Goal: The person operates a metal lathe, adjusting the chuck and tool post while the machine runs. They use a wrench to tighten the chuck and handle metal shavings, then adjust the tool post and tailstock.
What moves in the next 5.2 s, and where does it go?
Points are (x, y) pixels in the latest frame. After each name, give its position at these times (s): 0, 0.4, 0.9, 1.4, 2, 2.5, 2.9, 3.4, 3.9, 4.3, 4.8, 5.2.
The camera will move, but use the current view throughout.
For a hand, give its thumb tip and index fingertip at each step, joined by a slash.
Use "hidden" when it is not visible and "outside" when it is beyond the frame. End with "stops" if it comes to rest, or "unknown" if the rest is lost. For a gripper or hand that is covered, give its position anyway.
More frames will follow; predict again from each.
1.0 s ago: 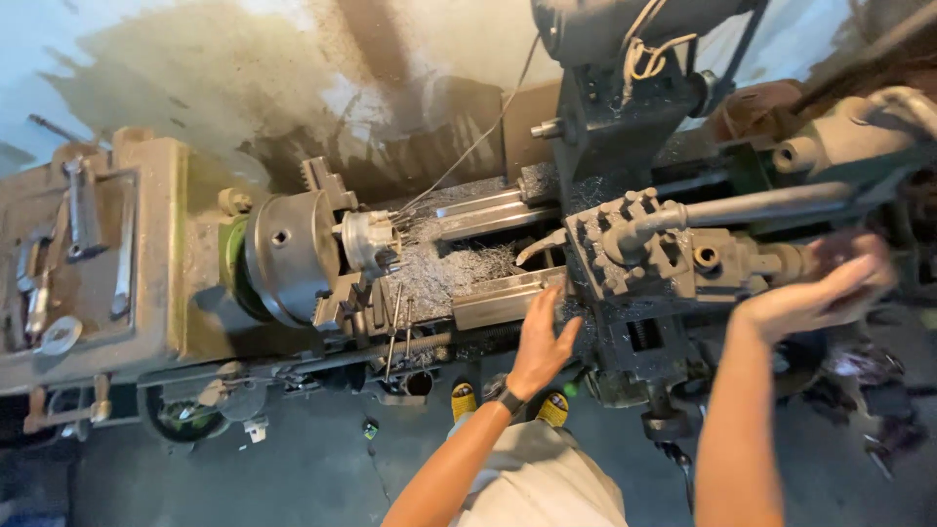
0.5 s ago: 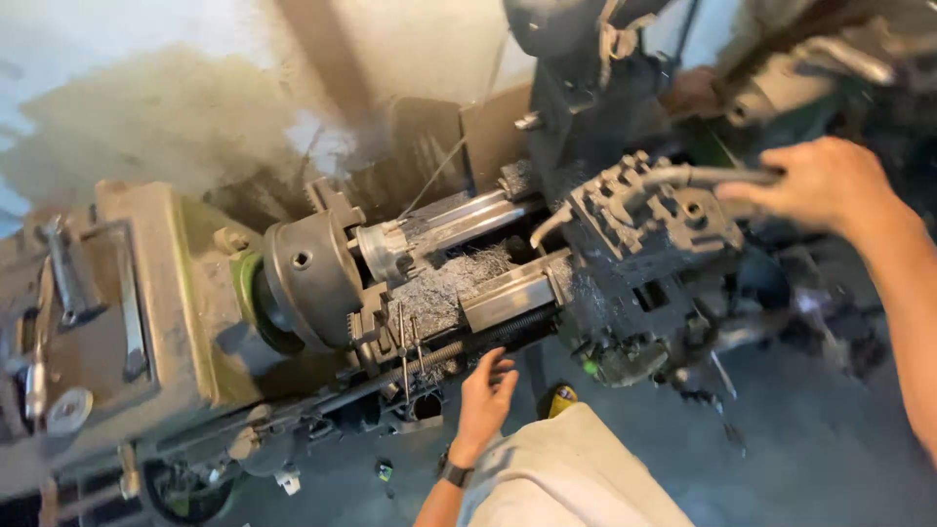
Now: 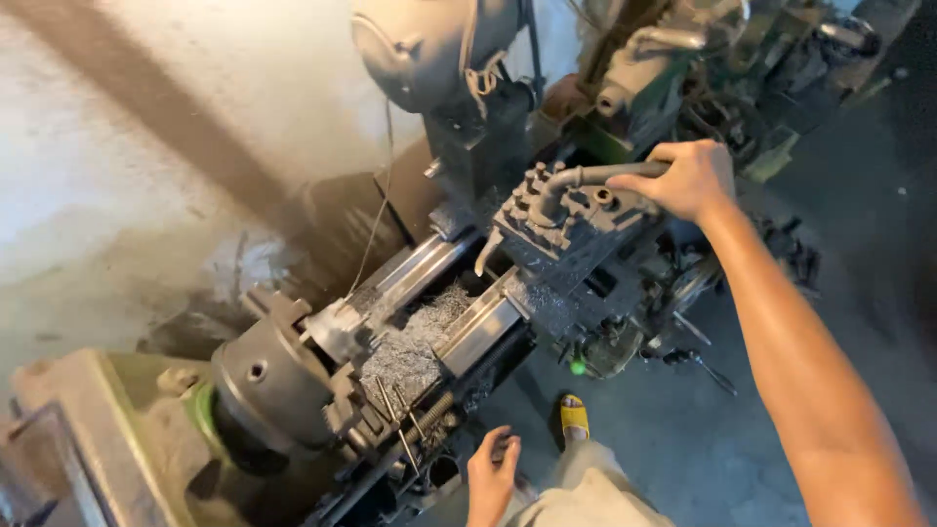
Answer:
bent metal tool post lever: (603, 174) (610, 173) (637, 164) stops
T-handle socket wrench: (413, 419) (413, 419) (413, 419) (413, 419) (413, 419) (413, 419) (413, 419) (413, 419) (387, 360) (444, 405) outside outside
carriage handwheel: (676, 300) (676, 300) (676, 300) (711, 283) (734, 285) (746, 270) (759, 301) (731, 257) stops
left hand: (521, 442)/(514, 427) (602, 393)/(594, 376) (632, 362)/(620, 358) (727, 315)/(704, 313) (742, 368)/(715, 362) (733, 290)/(707, 283) (663, 377)/(641, 367) (498, 387)/(486, 389) (479, 374)/(487, 378) (499, 446)/(505, 439) (600, 400)/(595, 387) (727, 202)/(703, 179)
right hand: (612, 183)/(651, 159) (636, 147)/(654, 156) (774, 221)/(780, 227) (713, 312)/(716, 327) (786, 284)/(787, 292) (761, 303)/(759, 315) (825, 304)/(832, 307) (617, 412)/(603, 389) (567, 409)/(562, 387) (511, 428)/(493, 403) (633, 401)/(628, 396) (748, 302)/(728, 293)

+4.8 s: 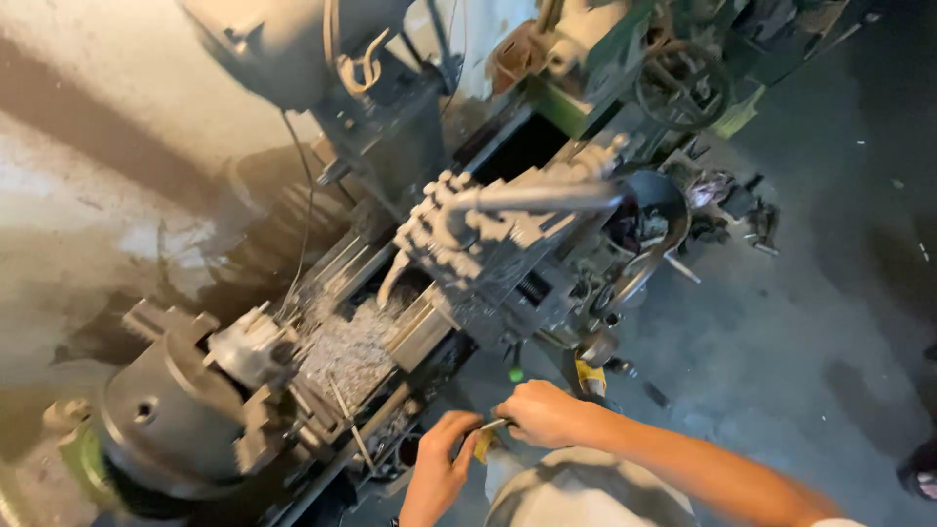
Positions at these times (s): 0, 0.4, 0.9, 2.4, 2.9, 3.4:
bent metal tool post lever: (534, 196) (534, 196) (445, 204) hidden hidden (468, 296)
T-handle socket wrench: (492, 425) (635, 307) (661, 155) (509, 121) (527, 141) (561, 114)
left hand: (475, 432)/(472, 417) (553, 250)/(527, 225) (558, 204)/(519, 225) unknown
right hand: (516, 429)/(513, 423) (630, 330)/(615, 320) (662, 178)/(654, 179) (518, 135)/(509, 143) (535, 160)/(525, 171) (575, 127)/(569, 138)

